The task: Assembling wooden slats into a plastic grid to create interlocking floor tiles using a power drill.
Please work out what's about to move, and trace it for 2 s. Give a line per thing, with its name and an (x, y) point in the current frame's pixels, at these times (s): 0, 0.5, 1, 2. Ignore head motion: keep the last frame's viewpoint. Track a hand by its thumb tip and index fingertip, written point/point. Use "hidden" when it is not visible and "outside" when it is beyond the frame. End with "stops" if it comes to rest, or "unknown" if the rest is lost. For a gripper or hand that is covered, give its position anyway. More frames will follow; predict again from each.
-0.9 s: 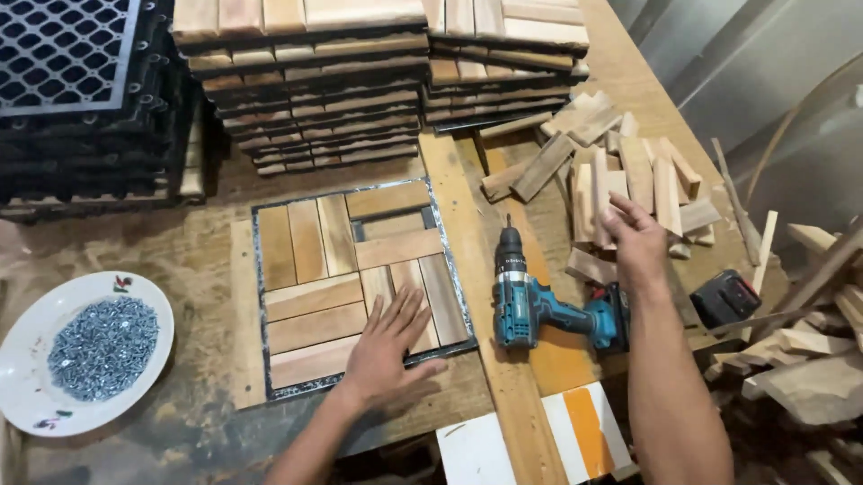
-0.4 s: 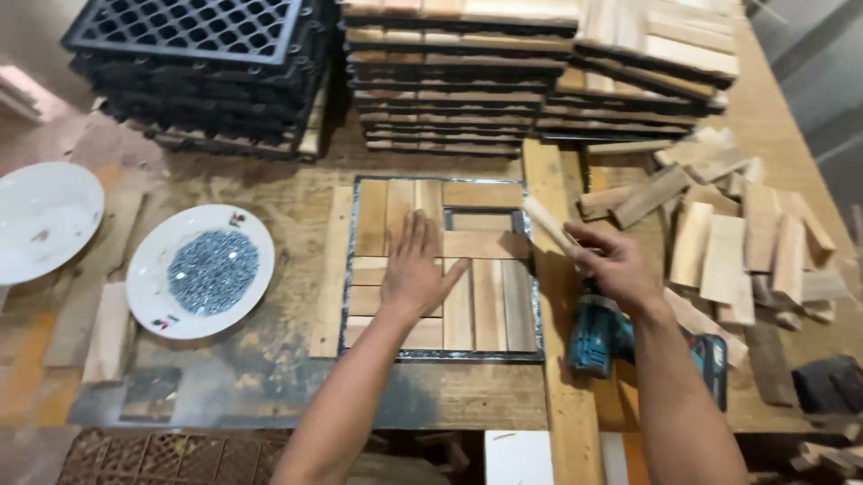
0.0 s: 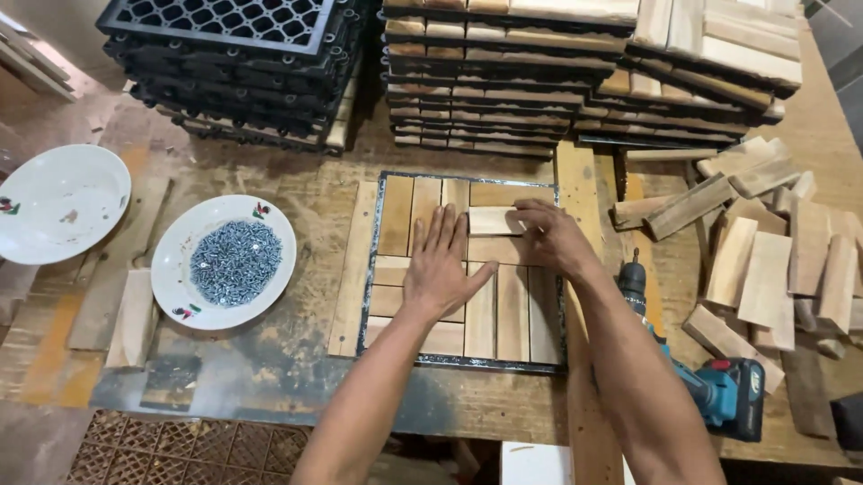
right hand: (532, 231)/(508, 218) (495, 253)/(500, 220) (541, 237)/(554, 241) (546, 237)/(553, 238)

